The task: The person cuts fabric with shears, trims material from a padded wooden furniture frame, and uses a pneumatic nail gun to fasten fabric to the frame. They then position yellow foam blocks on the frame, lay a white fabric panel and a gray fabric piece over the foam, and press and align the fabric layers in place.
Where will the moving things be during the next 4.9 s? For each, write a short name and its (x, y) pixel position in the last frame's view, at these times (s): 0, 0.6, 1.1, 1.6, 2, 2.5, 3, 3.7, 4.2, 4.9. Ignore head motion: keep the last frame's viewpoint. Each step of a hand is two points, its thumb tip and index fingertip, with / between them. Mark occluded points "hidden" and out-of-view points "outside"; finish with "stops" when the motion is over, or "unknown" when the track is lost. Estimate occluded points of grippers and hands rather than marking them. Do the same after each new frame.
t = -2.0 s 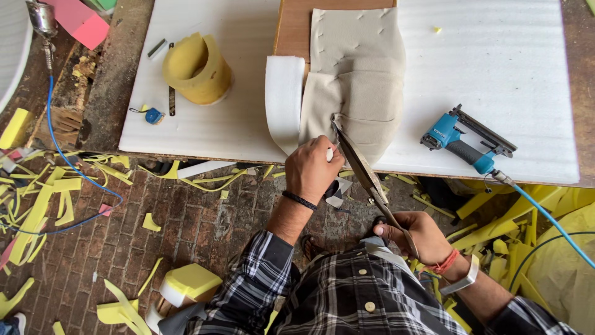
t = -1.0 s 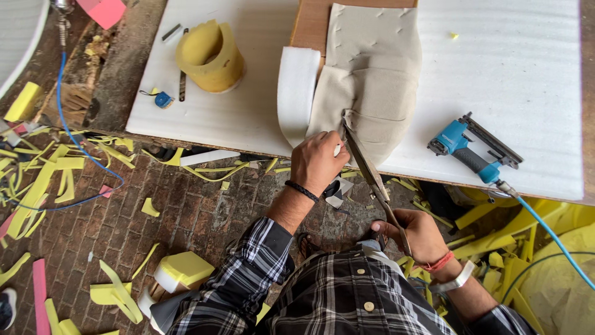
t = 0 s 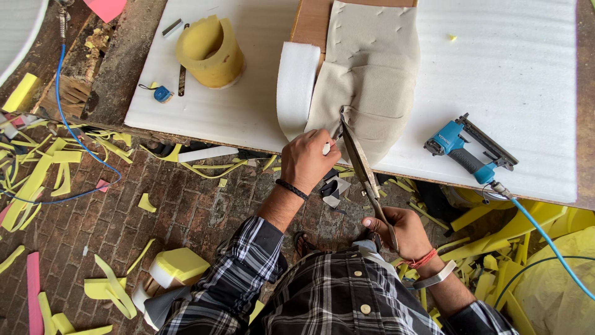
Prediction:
large metal shears: (368, 184) (352, 186) (340, 177) (346, 175) (351, 163) (353, 158) (348, 154) (346, 138) (355, 153) (350, 146)
beige fabric scrap with gray backing: (325, 101) (330, 101) (330, 104) (332, 97) (334, 98) (332, 97) (328, 101) (328, 97) (332, 91) (330, 102)
left hand: (332, 144)/(327, 145) (329, 144)/(321, 142) (331, 139)/(325, 133) (323, 133)/(316, 129) (327, 137)/(320, 133) (324, 133)/(317, 130) (322, 141)/(314, 136) (327, 139)/(320, 137) (319, 127)/(312, 124) (328, 141)/(320, 139)
right hand: (366, 222)/(376, 232) (346, 224)/(354, 233) (336, 207)/(339, 220) (345, 208)/(344, 220) (350, 194)/(355, 215) (355, 191)/(357, 209) (350, 186)/(352, 206) (367, 159)/(352, 185) (354, 182)/(360, 205) (356, 167)/(356, 192)

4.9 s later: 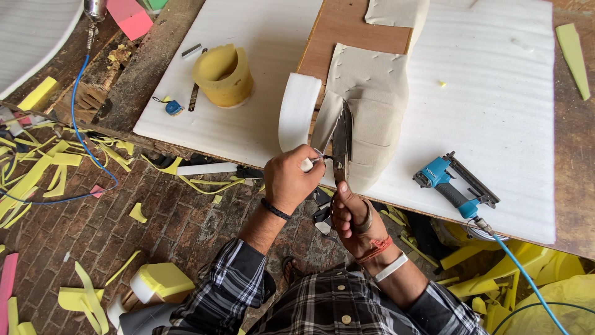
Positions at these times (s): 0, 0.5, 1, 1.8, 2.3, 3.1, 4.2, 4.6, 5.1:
large metal shears: (340, 164) (353, 163) (364, 171) (424, 70) (395, 46) (413, 67) (396, 114) (397, 118) (372, 121)
beige fabric scrap with gray backing: (325, 123) (327, 94) (303, 101) (268, 111) (263, 116) (257, 113) (297, 102) stops
left hand: (320, 157)/(314, 155) (334, 82)/(331, 73) (307, 109)/(291, 67) (342, 89)/(337, 88) (347, 81)/(340, 82) (345, 69)/(338, 70) (332, 70)/(329, 73) (331, 68)/(329, 68) (321, 60)/(322, 66)
right hand: (344, 183)/(343, 206) (375, 180)/(361, 206) (377, 192)/(376, 217) (472, 82)/(480, 59) (432, 44)/(427, 22) (452, 81)/(471, 58) (417, 135)/(439, 131) (421, 138)/(435, 129) (376, 148)/(407, 148)

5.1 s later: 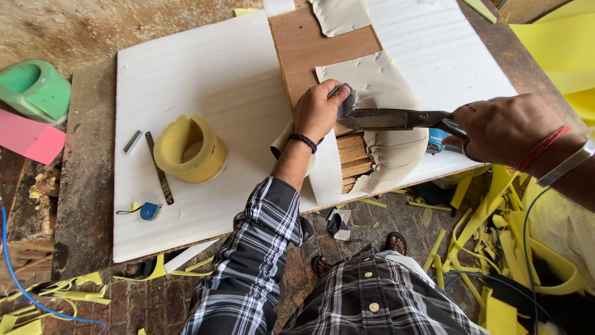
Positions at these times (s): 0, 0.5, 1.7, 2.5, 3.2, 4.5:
large metal shears: (414, 119) (408, 128) (424, 115) (434, 158) stops
blue pneumatic nail gun: (437, 140) (437, 140) (437, 140) (438, 134) (456, 225) (442, 216)
beige fabric scrap with gray backing: (285, 139) (285, 138) (338, 268) stops
left hand: (348, 87)/(344, 93) (339, 81)/(336, 83) (385, 120)/(361, 90) (373, 140)/(365, 99) (397, 176)/(386, 159) (393, 155)/(384, 162)
right hand: (451, 141)/(484, 126) (439, 151)/(458, 143) (408, 138)/(411, 146) (447, 148)/(462, 114) (455, 228)/(462, 229) (461, 229)/(467, 228)

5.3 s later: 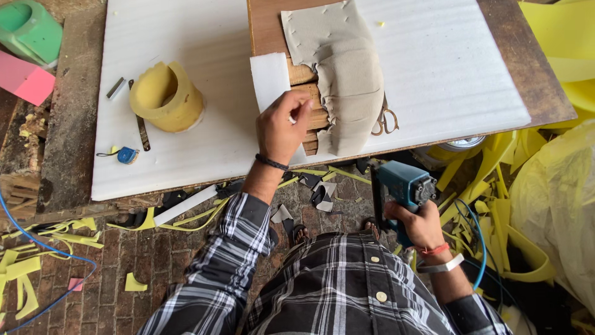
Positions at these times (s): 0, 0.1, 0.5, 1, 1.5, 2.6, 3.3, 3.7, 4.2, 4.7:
blue pneumatic nail gun: (402, 191) (391, 189) (358, 170) (344, 167) (340, 169) (333, 164) (330, 173) (331, 179) (327, 180) (352, 190)
left hand: (316, 104)/(307, 98) (330, 120)/(321, 93) (323, 121)/(329, 88) (303, 102)/(307, 80) (300, 103)/(306, 81) (298, 103)/(303, 83) (297, 100)/(304, 82) (297, 101)/(304, 82) (298, 99)/(305, 80) (300, 97)/(305, 79)
right hand: (391, 206)/(390, 206) (380, 203)/(381, 204) (344, 181)/(346, 173) (327, 174)/(330, 162) (323, 175)/(326, 164) (326, 180)/(332, 180) (319, 182)/(322, 182) (319, 188)/(324, 186) (317, 188)/(322, 190) (338, 197)/(346, 199)

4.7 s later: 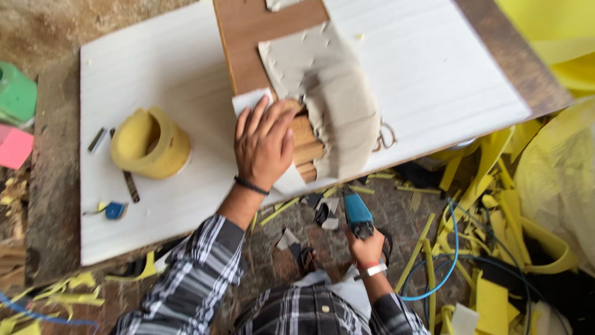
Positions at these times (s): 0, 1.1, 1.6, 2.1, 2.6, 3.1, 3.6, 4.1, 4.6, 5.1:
blue pneumatic nail gun: (358, 214) (398, 69) (397, 45) stops
padded wooden furniture frame with beige fabric: (288, 56) (288, 56) (275, 24) (237, 34) (267, 33) (257, 48) (254, 42) (258, 43) (263, 51) (264, 46)
left hand: (289, 131)/(292, 111) (285, 93)/(281, 75) (279, 76)/(273, 57) (185, 76)/(180, 66) (236, 59)/(199, 47) (195, 56)/(186, 60) (227, 76)/(202, 69) (230, 79)/(209, 71) (239, 84)/(221, 74) (236, 79)/(218, 71)
right hand: (345, 224)/(353, 224) (388, 91)/(387, 61) (319, 22)/(307, 25) (236, 68)/(226, 69) (315, 16)/(292, 16) (290, 65)/(270, 55) (291, 66)/(273, 62) (273, 75)/(250, 56) (277, 74)/(258, 60) (261, 59)/(242, 17)

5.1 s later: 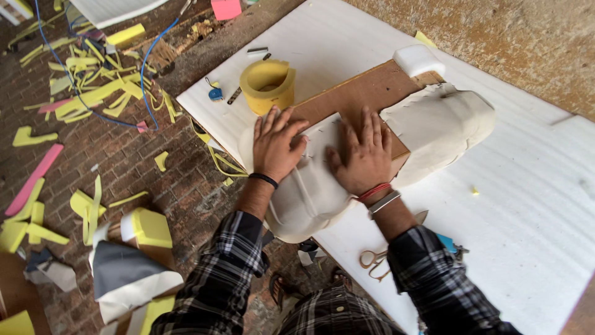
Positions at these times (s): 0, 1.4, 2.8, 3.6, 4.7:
padded wooden furniture frame with beige fabric: (372, 135) (361, 134) (46, 217) outside (36, 155)
left hand: (306, 139)/(305, 123) (286, 171)/(262, 164) outside outside (27, 183)/(32, 183)
right hand: (327, 150)/(350, 115) (417, 85)/(439, 93) (128, 121)/(142, 130) (49, 107)/(53, 110) (40, 136)/(42, 133)

